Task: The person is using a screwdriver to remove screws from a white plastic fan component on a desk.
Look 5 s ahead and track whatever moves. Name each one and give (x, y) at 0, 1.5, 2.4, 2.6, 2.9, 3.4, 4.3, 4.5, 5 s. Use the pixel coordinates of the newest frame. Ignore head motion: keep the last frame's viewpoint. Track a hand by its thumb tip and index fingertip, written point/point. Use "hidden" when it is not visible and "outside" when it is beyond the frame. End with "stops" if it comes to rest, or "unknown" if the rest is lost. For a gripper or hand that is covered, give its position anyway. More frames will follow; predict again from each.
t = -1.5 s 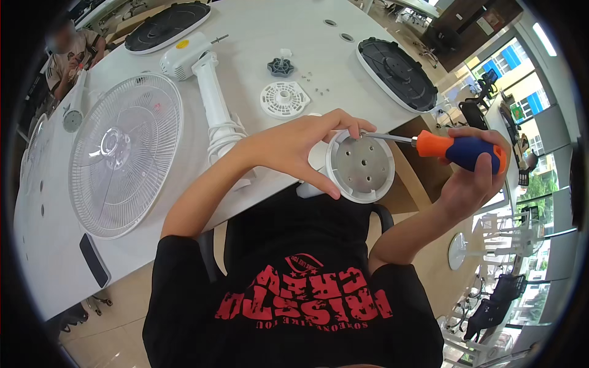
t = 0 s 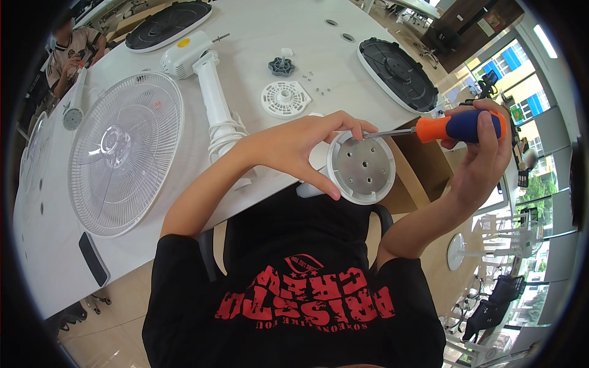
orange and blue screwdriver: (442, 128) (422, 111) (424, 104) (421, 101) (417, 96) (415, 93) (406, 91) (410, 90) (409, 98)
left hand: (331, 197)/(359, 139) (331, 196)/(358, 137) (331, 197)/(357, 137) (330, 195)/(356, 136) (329, 193)/(354, 135) (325, 194)/(347, 155) stops
right hand: (486, 111)/(475, 96) (452, 74)/(449, 64) (453, 66)/(451, 59) (451, 56)/(447, 54) (451, 53)/(447, 37) (455, 62)/(445, 29) (456, 65)/(463, 28) (448, 64)/(456, 36) (442, 66)/(466, 43)

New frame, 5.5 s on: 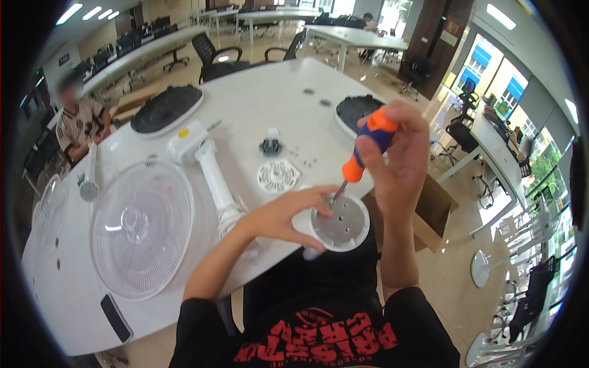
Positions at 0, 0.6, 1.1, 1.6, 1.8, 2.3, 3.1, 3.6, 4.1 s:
orange and blue screwdriver: (357, 165) (368, 171) (358, 174) (350, 183) (354, 184) (354, 185) (347, 183) stops
left hand: (315, 250)/(329, 218) (320, 251)/(329, 213) (323, 257)/(329, 220) (324, 259)/(327, 224) (323, 258)/(325, 224) stops
right hand: (359, 141)/(381, 113) (396, 152)/(409, 123) (377, 152)/(397, 118) (372, 161)/(376, 129) (371, 163)/(372, 133) (372, 158)/(376, 135) (355, 158)/(363, 140) (359, 158)/(365, 132) (350, 158)/(365, 135)

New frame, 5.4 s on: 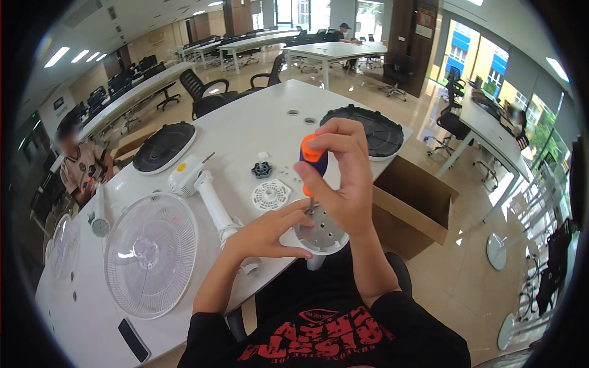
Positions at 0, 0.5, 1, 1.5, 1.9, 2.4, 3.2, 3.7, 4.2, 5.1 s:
right hand: (297, 170)/(304, 147) (296, 174)/(296, 152) (306, 172)/(304, 149) (310, 165)/(324, 135) (315, 165)/(325, 130) (313, 163)/(323, 132) (312, 163)/(316, 131) (307, 162)/(319, 130) (299, 159)/(306, 129) (306, 165)/(309, 135)

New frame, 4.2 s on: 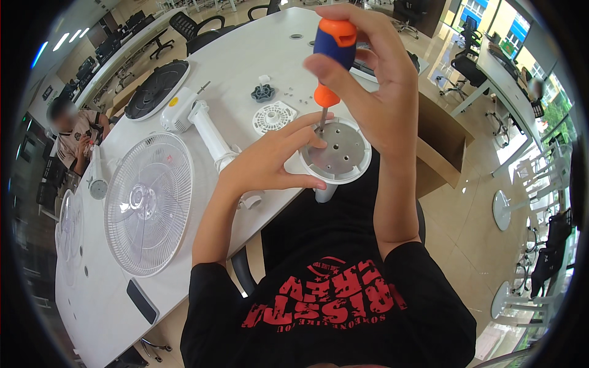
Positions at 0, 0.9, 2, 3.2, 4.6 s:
orange and blue screwdriver: (328, 89) (324, 89) (342, 105) (310, 97) (306, 101)
white fan stand column with round metal plate: (335, 151) (333, 150) (344, 165) stops
left hand: (321, 188)/(315, 149) (321, 185)/(314, 148) (337, 205)/(328, 164) stops
right hand: (306, 49)/(314, 12) (317, 58)/(318, 22) (360, 78)/(358, 20) (318, 98)/(327, 96) (307, 103)/(318, 98)

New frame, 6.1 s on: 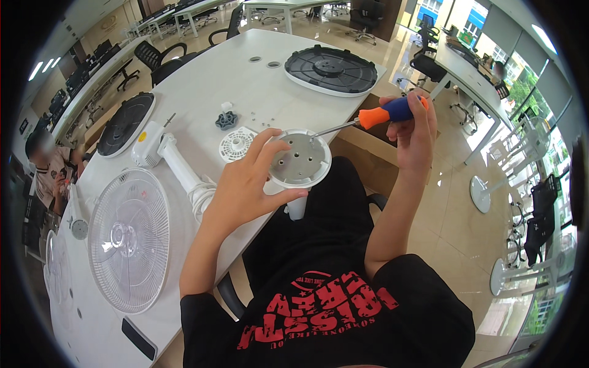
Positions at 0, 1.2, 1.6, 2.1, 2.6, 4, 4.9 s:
orange and blue screwdriver: (380, 115) (376, 123) (363, 121) (359, 125) (359, 103) (362, 105) (380, 125)
white fan stand column with round metal plate: (297, 159) (306, 172) (300, 173) stops
left hand: (304, 194)/(284, 148) (293, 196)/(307, 153) (286, 196)/(302, 161) (287, 199)/(299, 162) (286, 188)/(298, 158) (301, 161)/(301, 152) (295, 157)/(296, 148)
right hand: (413, 92)/(411, 94) (403, 95)/(401, 97) (391, 92)/(392, 93) (388, 94)/(387, 95) (397, 93)/(387, 96) (385, 117)/(399, 114) (416, 114)/(425, 107)

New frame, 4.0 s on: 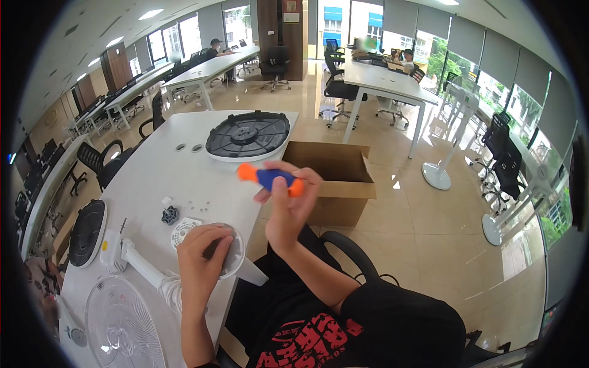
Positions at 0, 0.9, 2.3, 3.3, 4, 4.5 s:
orange and blue screwdriver: (254, 175) (270, 188) (278, 191) hidden hidden (287, 190)
right hand: (277, 176)/(289, 168) (299, 163)/(306, 152) (316, 154)/(312, 143) unknown

